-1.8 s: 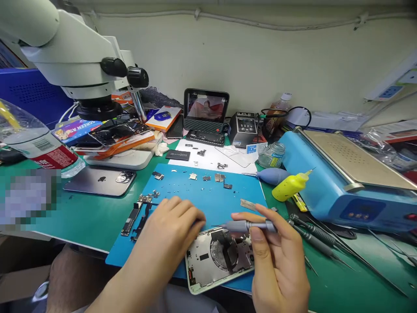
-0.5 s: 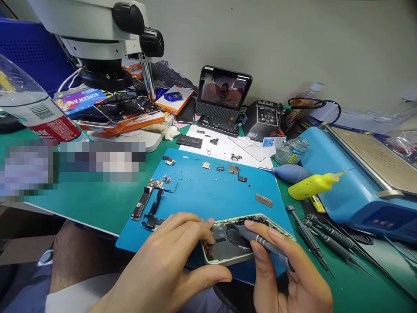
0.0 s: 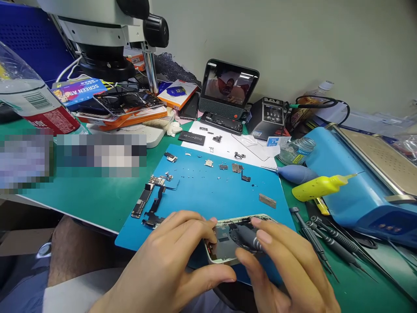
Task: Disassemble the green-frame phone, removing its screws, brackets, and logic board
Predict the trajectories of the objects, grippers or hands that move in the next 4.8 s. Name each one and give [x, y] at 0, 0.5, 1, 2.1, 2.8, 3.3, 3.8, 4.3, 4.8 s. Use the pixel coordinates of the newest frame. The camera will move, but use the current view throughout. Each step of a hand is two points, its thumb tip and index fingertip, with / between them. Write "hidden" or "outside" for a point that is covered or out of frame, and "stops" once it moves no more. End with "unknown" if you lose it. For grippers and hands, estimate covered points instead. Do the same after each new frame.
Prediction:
green-frame phone housing: [240, 240] [239, 239] [238, 240] [234, 246] [239, 246] stops
gray precision screwdriver: [253, 239] [254, 239] [259, 242] [272, 226] [295, 233] [298, 235] [294, 234] [297, 235] [312, 237]
left hand: [237, 272]/[213, 248] [236, 271]/[214, 247] [235, 271]/[214, 246] [221, 232]/[228, 227] [216, 197]/[215, 202] [204, 187]/[211, 189] [232, 220]/[228, 226] [208, 181]/[209, 189] [219, 264]/[223, 233]
right hand: [247, 240]/[250, 238] [259, 245]/[260, 228] [268, 249]/[275, 224] [278, 225]/[276, 204] [308, 230]/[302, 212] [311, 233]/[306, 214] [307, 233]/[303, 213] [310, 233]/[305, 214] [332, 234]/[327, 210]

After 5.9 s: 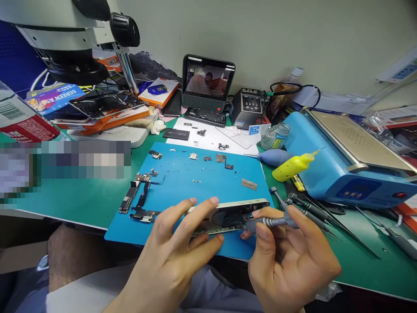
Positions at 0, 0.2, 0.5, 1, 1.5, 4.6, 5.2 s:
gray precision screwdriver: [268, 223] [264, 220] [261, 219] [239, 223] [227, 220] hidden [205, 218]
left hand: [194, 233]/[222, 237] [195, 232]/[223, 238] [192, 231]/[223, 238] [185, 239]/[208, 242] [185, 241]/[208, 243] [196, 238]/[205, 242] [195, 239]/[200, 255]
right hand: [254, 218]/[267, 206] [250, 214]/[260, 202] [247, 215]/[259, 202] [225, 222]/[232, 209] [217, 218]/[226, 201] unknown

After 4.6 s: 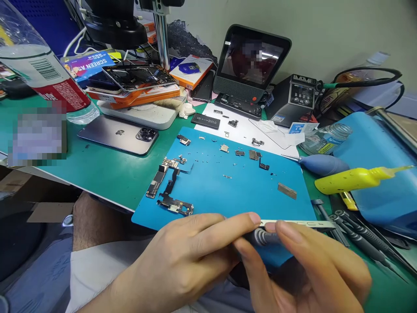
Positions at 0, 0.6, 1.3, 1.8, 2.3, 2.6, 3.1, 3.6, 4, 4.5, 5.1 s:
green-frame phone housing: [274, 226] [272, 225] [267, 225] [265, 221] [273, 224] [285, 243] [304, 252] [301, 248] stops
gray precision screwdriver: hidden [259, 231] [265, 231] [269, 242] [338, 233] [332, 234] [328, 231] [341, 238] [340, 237] [338, 237] [348, 240]
left hand: [236, 248]/[245, 254] [233, 248]/[237, 267] [233, 247]/[242, 263] [232, 248]/[230, 257] [236, 247]/[240, 257] [244, 225]/[255, 230] [255, 221]/[260, 231] [217, 167]/[215, 172] [210, 168]/[214, 173] [209, 168]/[216, 172] [247, 204]/[238, 202]

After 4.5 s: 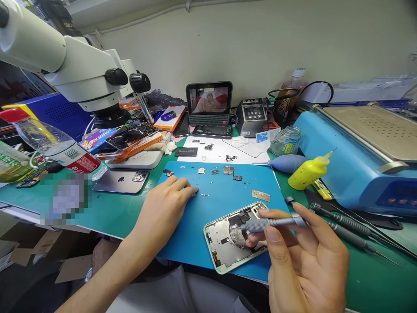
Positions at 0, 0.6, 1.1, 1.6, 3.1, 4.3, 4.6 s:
green-frame phone housing: [236, 237] [236, 237] [236, 237] [236, 237] [239, 227] [233, 224] [234, 225]
gray precision screwdriver: [271, 223] [274, 223] [280, 226] [282, 227] [275, 230] [257, 220] [259, 222]
left hand: [187, 191]/[196, 192] [207, 213]/[207, 214] [227, 232]/[225, 240] [192, 186]/[190, 191] [222, 246]/[243, 243] [223, 237]/[238, 236] [226, 240]/[237, 237]
right hand: [267, 227]/[290, 206] [272, 225]/[299, 206] [275, 225]/[305, 208] [277, 226]/[308, 210] [261, 228]/[268, 215] [256, 224]/[250, 205] [248, 220]/[253, 209]

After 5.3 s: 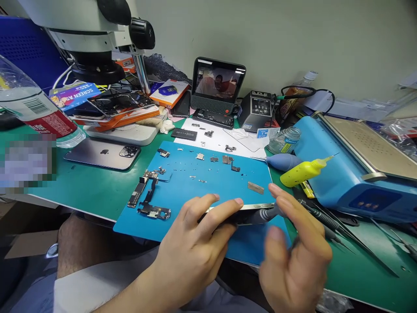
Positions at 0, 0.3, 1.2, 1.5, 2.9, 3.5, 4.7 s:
green-frame phone housing: [242, 215] [243, 214] [243, 214] [242, 214] [244, 218] [245, 217] [235, 209]
gray precision screwdriver: [266, 214] [267, 217] [288, 221] [286, 216] [270, 213] [276, 215] [286, 221]
left hand: [224, 225]/[236, 227] [230, 227]/[236, 225] [231, 227]/[235, 232] [231, 227]/[236, 231] [232, 228]/[235, 231] [232, 228]/[236, 230] [221, 223]/[229, 230]
right hand: [260, 221]/[275, 198] [260, 222]/[277, 202] [269, 217]/[296, 203] [266, 215]/[291, 198] [263, 218]/[284, 193] [269, 221]/[288, 197] [297, 211]/[303, 193]

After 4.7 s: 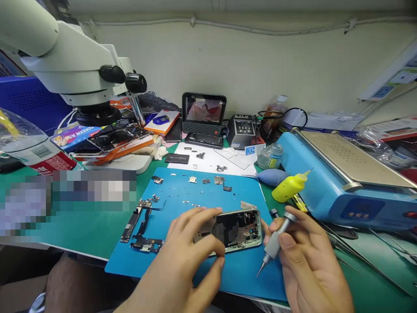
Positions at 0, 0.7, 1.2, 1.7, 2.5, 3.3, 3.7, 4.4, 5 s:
green-frame phone housing: [228, 232] [228, 238] [228, 238] [228, 238] [228, 238] [231, 261] [228, 257] [227, 256] [231, 254]
gray precision screwdriver: [275, 241] [276, 243] [281, 244] [282, 242] [283, 240] [271, 251] [264, 263] [251, 254] [252, 256]
left hand: [213, 249]/[221, 257] [213, 201]/[215, 206] [204, 199]/[212, 207] [205, 199]/[211, 204] [209, 198]/[209, 205] [231, 274]/[224, 249] [233, 283]/[221, 246] [233, 277]/[219, 244] [232, 275]/[220, 244]
right hand: [281, 229]/[287, 209] [281, 230]/[286, 211] [290, 230]/[290, 211] [291, 229]/[292, 210] [292, 229]/[294, 210] [271, 251]/[271, 236] [261, 260]/[257, 247] [250, 255]/[239, 248] [259, 259]/[252, 235]

